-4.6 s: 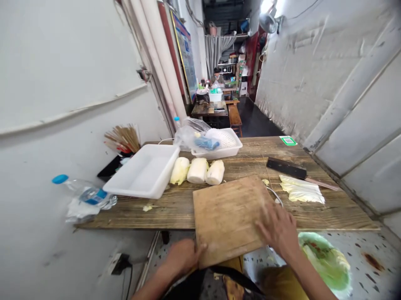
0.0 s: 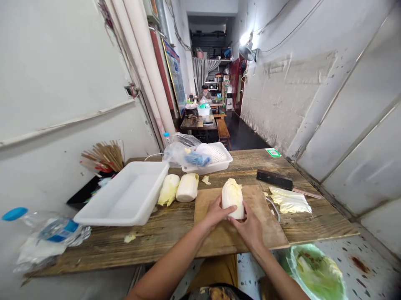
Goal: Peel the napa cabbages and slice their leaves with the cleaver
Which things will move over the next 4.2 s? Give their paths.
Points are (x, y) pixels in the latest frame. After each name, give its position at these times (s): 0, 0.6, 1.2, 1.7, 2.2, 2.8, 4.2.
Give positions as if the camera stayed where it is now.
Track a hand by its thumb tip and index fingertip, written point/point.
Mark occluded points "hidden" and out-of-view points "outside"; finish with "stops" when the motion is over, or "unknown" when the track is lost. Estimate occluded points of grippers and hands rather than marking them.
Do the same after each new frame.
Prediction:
napa cabbage head: (232, 198) (225, 199) (243, 211) (252, 210) (260, 209) (235, 203) (217, 202)
pale cabbage leaf: hidden hidden hidden hidden (221, 201) (209, 200) (209, 200)
right hand: (230, 215)/(241, 201) (233, 213)/(233, 200) (240, 214)/(240, 206) unknown

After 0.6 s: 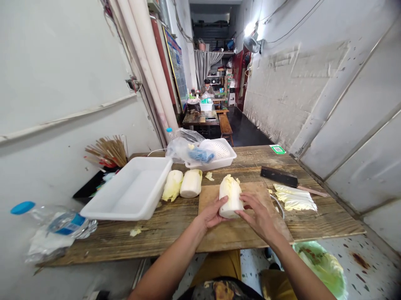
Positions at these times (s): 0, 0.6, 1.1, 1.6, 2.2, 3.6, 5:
napa cabbage head: (231, 197) (249, 209) (258, 209) (266, 208) (242, 201) (222, 199) (231, 205)
left hand: (229, 197)/(231, 194) (245, 215)/(240, 210) unknown
right hand: (238, 211)/(239, 199) (246, 213)/(245, 204) unknown

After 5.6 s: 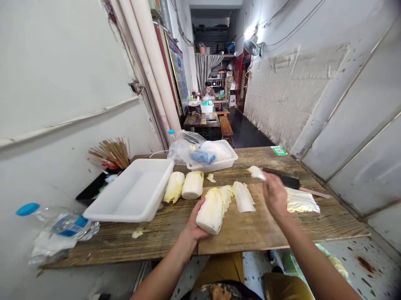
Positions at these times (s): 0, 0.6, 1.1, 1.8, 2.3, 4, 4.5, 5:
napa cabbage head: (211, 211) (226, 204) (224, 208) (228, 199) (231, 203) hidden hidden (227, 215)
left hand: (206, 197)/(218, 202) (219, 193)/(233, 196) (216, 196)/(236, 205) (219, 192)/(233, 194) (224, 196)/(233, 197) unknown
right hand: (265, 182)/(262, 175) (234, 227)/(236, 203) (264, 194)/(260, 189) (235, 219)/(237, 194) (242, 225)/(237, 208) unknown

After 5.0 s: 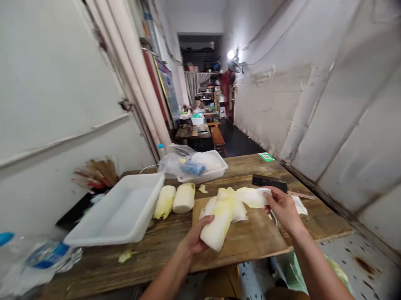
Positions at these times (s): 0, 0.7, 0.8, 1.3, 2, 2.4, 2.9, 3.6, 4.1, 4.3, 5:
napa cabbage head: (218, 223) (212, 214) (219, 210) (251, 199) (259, 207) (262, 207) (260, 212) (257, 211) (244, 205) (247, 206) (251, 214)
small cabbage leaf: (253, 197) (244, 197) (244, 196) (244, 196) (244, 196) (244, 196) (244, 196) (244, 196) hidden hidden hidden
pale cabbage leaf: hidden hidden hidden hidden hidden hidden (252, 207) (217, 202) stops
left hand: (214, 214)/(223, 217) (208, 205)/(217, 208) (218, 205)/(221, 202) (245, 223)/(240, 197) (254, 227)/(254, 208) (258, 233)/(252, 207) (243, 223)/(243, 198) (219, 218)/(218, 200) (244, 225)/(236, 198) (245, 225)/(236, 198) (238, 230)/(240, 212)
right hand: (263, 192)/(260, 188) (249, 210)/(245, 200) (242, 211)/(242, 198) (264, 206)/(252, 199) (267, 213)/(254, 205) (265, 220)/(257, 204) (258, 226)/(252, 209) (262, 212)/(254, 207) (249, 211)/(245, 204) (248, 216)/(250, 201) (248, 223)/(249, 212)

